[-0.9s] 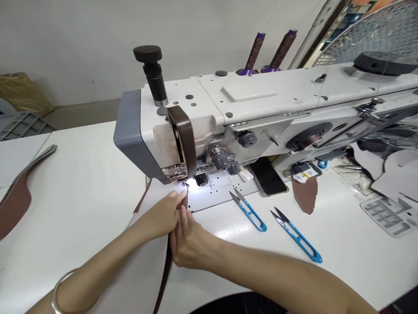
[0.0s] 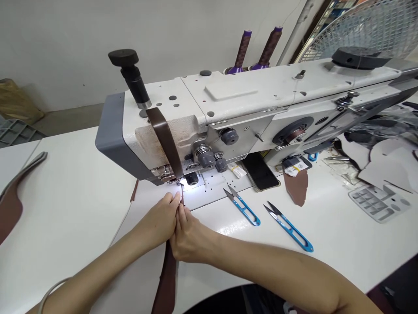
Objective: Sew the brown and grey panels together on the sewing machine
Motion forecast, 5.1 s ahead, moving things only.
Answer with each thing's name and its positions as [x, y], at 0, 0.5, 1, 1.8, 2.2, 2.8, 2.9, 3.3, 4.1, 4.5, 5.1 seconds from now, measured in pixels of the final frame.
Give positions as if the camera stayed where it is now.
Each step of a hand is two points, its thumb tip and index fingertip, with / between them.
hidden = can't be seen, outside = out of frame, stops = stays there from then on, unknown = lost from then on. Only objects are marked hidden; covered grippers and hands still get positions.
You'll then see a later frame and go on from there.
large brown panel with grey backing: [138, 277] [138, 277] [139, 280] [151, 280] [147, 275] [148, 262] [149, 259] [151, 262] [139, 214] [138, 208] [139, 204]
curved brown and grey strip: [168, 275] [171, 270] [176, 270] [185, 272] [182, 273] [176, 261] [175, 258] [174, 263] [167, 260] [171, 248] [180, 234]
left hand: [173, 210]/[180, 194] [171, 209]/[181, 195] [171, 210]/[180, 193] [171, 211]/[182, 197] [170, 215]/[182, 202] [173, 203]/[182, 193] [173, 201]/[183, 192] [172, 214]/[184, 198] [167, 213]/[177, 196] [165, 206]/[176, 190] [171, 201]/[177, 189]
right hand: [176, 229]/[172, 221] [176, 226]/[172, 218] [178, 223]/[175, 217] [179, 225]/[174, 217] [178, 231]/[175, 222] [177, 225]/[174, 215] [177, 221]/[174, 211] [177, 229]/[175, 221] [175, 233]/[172, 223] [177, 222]/[176, 215] [182, 211]/[182, 206]

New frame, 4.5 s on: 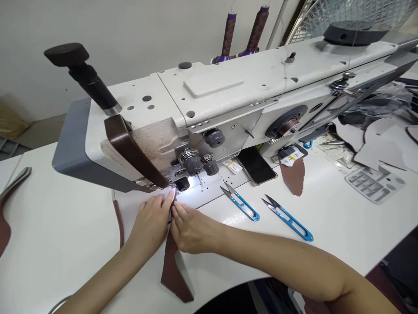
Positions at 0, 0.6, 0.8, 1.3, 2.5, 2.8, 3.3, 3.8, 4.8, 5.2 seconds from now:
large brown panel with grey backing: [132, 218] [133, 214] [133, 212] [135, 210] [138, 205] [137, 202] [136, 200] [134, 197] [66, 174] hidden
curved brown and grey strip: [170, 255] [179, 239] [177, 238] [175, 244] [167, 243] [166, 235] [164, 226] [165, 226] [85, 211] hidden
left hand: [161, 211]/[172, 193] [167, 206]/[173, 192] [168, 205]/[174, 196] [170, 204]/[176, 195] [173, 201]/[175, 206] [167, 200]/[172, 204] [165, 193]/[169, 199] [164, 194]/[172, 194] [15, 225]/[54, 208] unknown
right hand: [175, 228]/[173, 220] [179, 215]/[178, 209] [178, 212]/[176, 206] [174, 221]/[170, 209] [172, 230]/[168, 220] [171, 224]/[165, 213] [171, 223]/[163, 206] [171, 223]/[163, 207] [178, 230]/[166, 226] [173, 234]/[166, 230]

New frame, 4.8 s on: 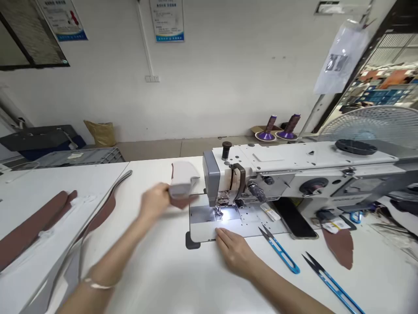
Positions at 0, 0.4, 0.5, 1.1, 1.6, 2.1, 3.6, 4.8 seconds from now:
large brown panel with grey backing: [183, 177] [92, 231] [118, 239] [190, 276] [152, 271] [150, 285] [169, 313] [211, 281]
curved brown and grey strip: [183, 200] [141, 137] [161, 175] [211, 256] [183, 217] [187, 249] [203, 253] [230, 284]
curved grey and brown strip: [56, 279] [56, 279] [56, 279] [56, 279] [56, 279] [56, 279] [163, 287] [180, 283]
left hand: [162, 193]/[170, 192] [136, 130]/[134, 133] [145, 154]/[146, 155] [171, 265]/[176, 243] [153, 273]/[161, 256] [28, 249]/[44, 232] [191, 248]/[197, 236] [214, 227]/[219, 215]
right hand: [226, 243]/[215, 237] [222, 243]/[214, 240] [222, 243]/[214, 240] [192, 231]/[184, 227] [181, 266]/[176, 262] [188, 242]/[176, 238] [202, 287]/[196, 270] [224, 244]/[220, 235]

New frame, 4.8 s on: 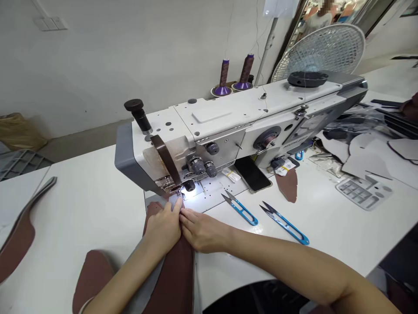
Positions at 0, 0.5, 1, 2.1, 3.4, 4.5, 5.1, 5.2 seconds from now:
large brown panel with grey backing: [173, 279] [173, 286] [165, 287] [162, 284] [160, 275] [163, 264] [159, 255] [153, 243]
curved brown and grey strip: [194, 270] [197, 281] [197, 288] [195, 288] [196, 282] [195, 274] [191, 269] [189, 273]
curved grey and brown strip: [149, 283] [151, 292] [145, 265] [154, 246] [161, 238] [156, 258] [159, 249] [162, 237]
left hand: [172, 216]/[179, 199] [174, 214]/[180, 198] [168, 230]/[180, 206] [175, 226]/[182, 204] [177, 233]/[184, 210] [176, 222]/[182, 202] [175, 218]/[182, 202] [175, 219]/[182, 205]
right hand: [184, 232]/[180, 222] [185, 230]/[181, 222] [186, 238]/[184, 230] [185, 236]/[181, 225] [185, 238]/[181, 227] [184, 232]/[181, 224] [184, 229]/[182, 223] [185, 232]/[184, 226]

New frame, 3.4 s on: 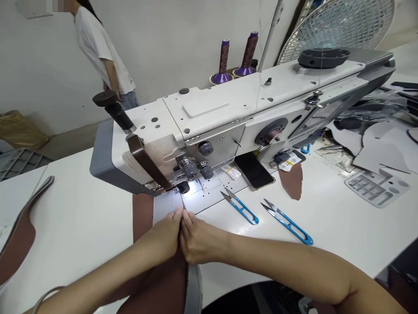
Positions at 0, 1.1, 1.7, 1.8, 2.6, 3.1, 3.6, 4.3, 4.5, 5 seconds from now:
large brown panel with grey backing: [157, 277] [159, 266] [155, 256] [149, 244] [144, 229] [142, 222] [142, 215] [143, 214] [141, 214] [133, 209]
curved brown and grey strip: [193, 283] [192, 275] [189, 270] [186, 274] [184, 272] [180, 256] hidden hidden hidden hidden
curved grey and brown strip: [160, 235] [156, 253] [159, 244] [161, 232] [162, 205] [163, 201] [160, 200] [159, 200] [160, 198] [165, 197]
left hand: [174, 233]/[182, 209] [173, 222]/[179, 200] [172, 218]/[179, 200] [172, 219]/[180, 204] [174, 222]/[182, 212] [168, 213]/[177, 202] [172, 211]/[180, 211] [174, 205]/[181, 206] [176, 204]/[182, 206] [174, 209]/[179, 208]
right hand: [182, 239]/[178, 227] [181, 233]/[178, 224] [181, 229]/[179, 222] [182, 232]/[181, 226] [182, 237]/[178, 226] [183, 231]/[181, 224] [180, 224]/[177, 215] [181, 226]/[177, 216] [181, 224]/[175, 214] [183, 235]/[178, 227]

